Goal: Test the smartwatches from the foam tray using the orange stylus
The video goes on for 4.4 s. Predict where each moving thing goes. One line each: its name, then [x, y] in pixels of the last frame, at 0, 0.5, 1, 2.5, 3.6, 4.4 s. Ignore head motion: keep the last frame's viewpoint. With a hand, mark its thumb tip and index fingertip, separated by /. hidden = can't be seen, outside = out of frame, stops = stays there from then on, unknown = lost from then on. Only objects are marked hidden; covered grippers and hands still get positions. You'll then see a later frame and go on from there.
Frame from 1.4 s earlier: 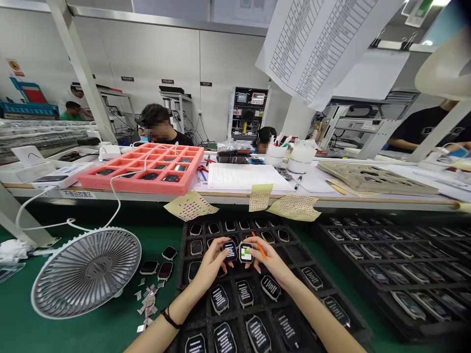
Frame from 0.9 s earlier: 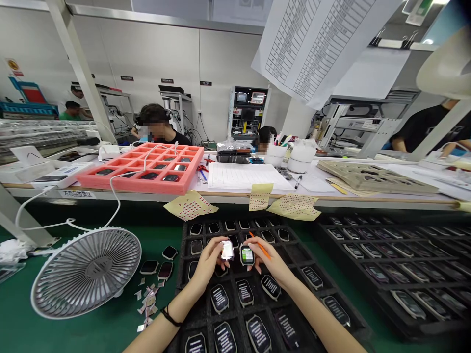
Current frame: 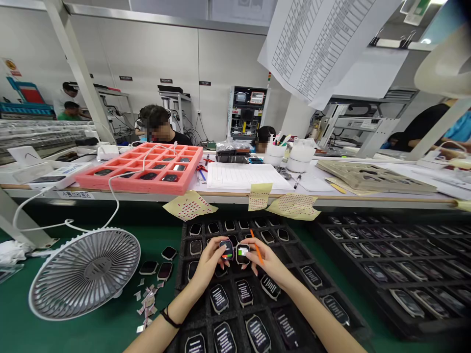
left hand: [227, 245]/[228, 240] [235, 255]/[231, 240] [237, 259]/[232, 238] [226, 245]/[229, 244] stops

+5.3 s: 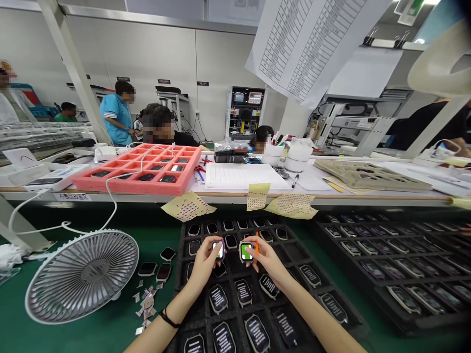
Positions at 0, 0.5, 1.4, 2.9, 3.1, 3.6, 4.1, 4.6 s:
orange stylus: [257, 247] [255, 247] [256, 247] [256, 244] [255, 246] [247, 248] [246, 248] [243, 250]
purple smartwatch: [218, 249] [220, 250] [220, 256] [224, 244] [224, 244] [231, 256] [226, 261] [227, 265]
silver smartwatch: [246, 251] [244, 249] [247, 252] [247, 246] [247, 246] [241, 256] [235, 255] [236, 260]
left hand: [223, 243]/[222, 241] [227, 248]/[224, 239] [224, 243]/[226, 248] [228, 250]/[222, 229] [231, 254]/[222, 229] [235, 266]/[236, 245] [229, 266]/[236, 247] [233, 269]/[239, 250]
right hand: [246, 247]/[244, 243] [245, 248]/[242, 241] [243, 252]/[244, 244] [244, 254]/[245, 239] [245, 251]/[245, 238] [242, 247]/[237, 244] [235, 258]/[231, 242] [238, 265]/[231, 250]

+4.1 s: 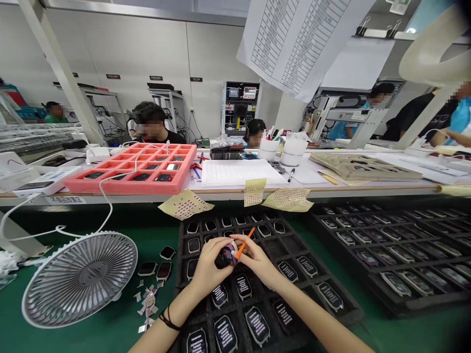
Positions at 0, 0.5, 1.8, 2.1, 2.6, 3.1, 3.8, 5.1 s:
orange stylus: [244, 243] [241, 246] [248, 243] [273, 247] [268, 248] [270, 246] [263, 248] [252, 252]
right hand: [233, 254]/[229, 239] [236, 260]/[229, 246] [241, 246]/[240, 260] [262, 243]/[249, 252] [254, 244]/[243, 255] [255, 244]/[242, 253] [248, 248]/[237, 256] [234, 256]/[249, 251]

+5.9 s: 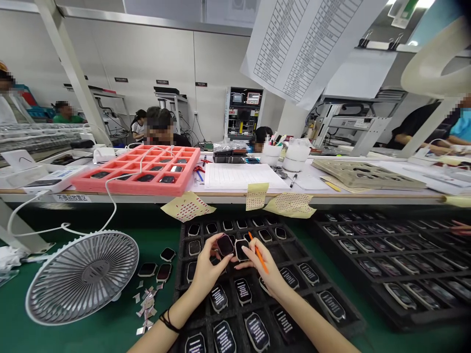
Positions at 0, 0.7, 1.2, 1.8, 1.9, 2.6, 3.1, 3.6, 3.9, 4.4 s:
orange stylus: [259, 254] [268, 251] [248, 283] [254, 290] [253, 291] [257, 265] [260, 248] stops
purple smartwatch: [225, 246] [222, 258] [219, 267] [219, 267] [219, 267] hidden hidden hidden hidden hidden
silver smartwatch: [241, 250] [257, 257] [259, 257] [259, 257] [259, 257] hidden hidden hidden hidden hidden
silver smartwatch: [219, 298] [219, 298] [220, 297] [228, 301] [226, 300] [232, 261] [232, 259] [229, 255] stops
silver smartwatch: [243, 291] [243, 291] [243, 292] [243, 293] [242, 292] [247, 243] [245, 250] [244, 249] [245, 251] [247, 255]
left hand: [229, 253]/[223, 235] [238, 265]/[237, 251] [222, 289]/[217, 287] [224, 291]/[227, 300] [223, 288]/[226, 297] [233, 247]/[231, 254] [233, 248]/[233, 250] [232, 252]/[232, 246] stops
right hand: [244, 246]/[253, 253] [261, 254]/[265, 257] [245, 279]/[243, 285] [243, 281]/[237, 282] [243, 282]/[236, 283] [250, 238]/[244, 236] [246, 246]/[243, 239] [244, 252]/[243, 240] [243, 259]/[243, 241] [245, 248]/[245, 246]

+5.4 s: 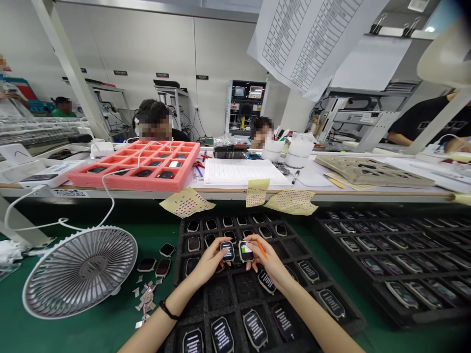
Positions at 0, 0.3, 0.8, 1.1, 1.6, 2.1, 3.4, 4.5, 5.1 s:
right hand: [247, 243]/[245, 242] [247, 243]/[245, 241] [243, 249]/[242, 241] [244, 247]/[242, 241] [244, 248]/[243, 241] [247, 244]/[244, 241] [243, 250]/[242, 240] [242, 255]/[243, 240] [247, 243]/[248, 244]

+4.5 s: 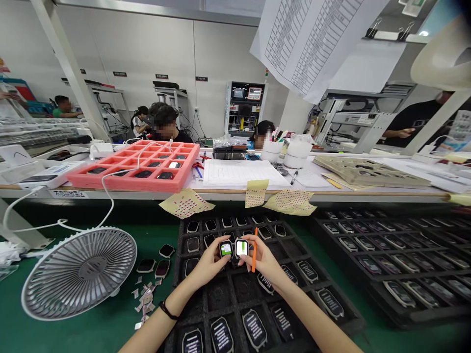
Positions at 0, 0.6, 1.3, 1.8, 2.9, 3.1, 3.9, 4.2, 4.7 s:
silver smartwatch: [225, 250] [225, 253] [224, 252] [226, 250] [224, 248] [222, 243] [221, 242] [218, 243] [218, 245]
silver smartwatch: [241, 248] [249, 253] [244, 248] [252, 250] [243, 248] stops
left hand: [233, 255]/[232, 238] [228, 247]/[232, 241] [225, 244]/[231, 243] [232, 256]/[232, 240] [230, 253]/[229, 235] [227, 249]/[223, 228] [225, 245]/[221, 228] [225, 244]/[223, 232] [216, 237]/[222, 232]
right hand: [241, 255]/[242, 240] [246, 243]/[247, 244] [241, 255]/[244, 239] [247, 244]/[250, 242] [245, 246]/[244, 239] [242, 252]/[243, 237] [246, 245]/[245, 237] stops

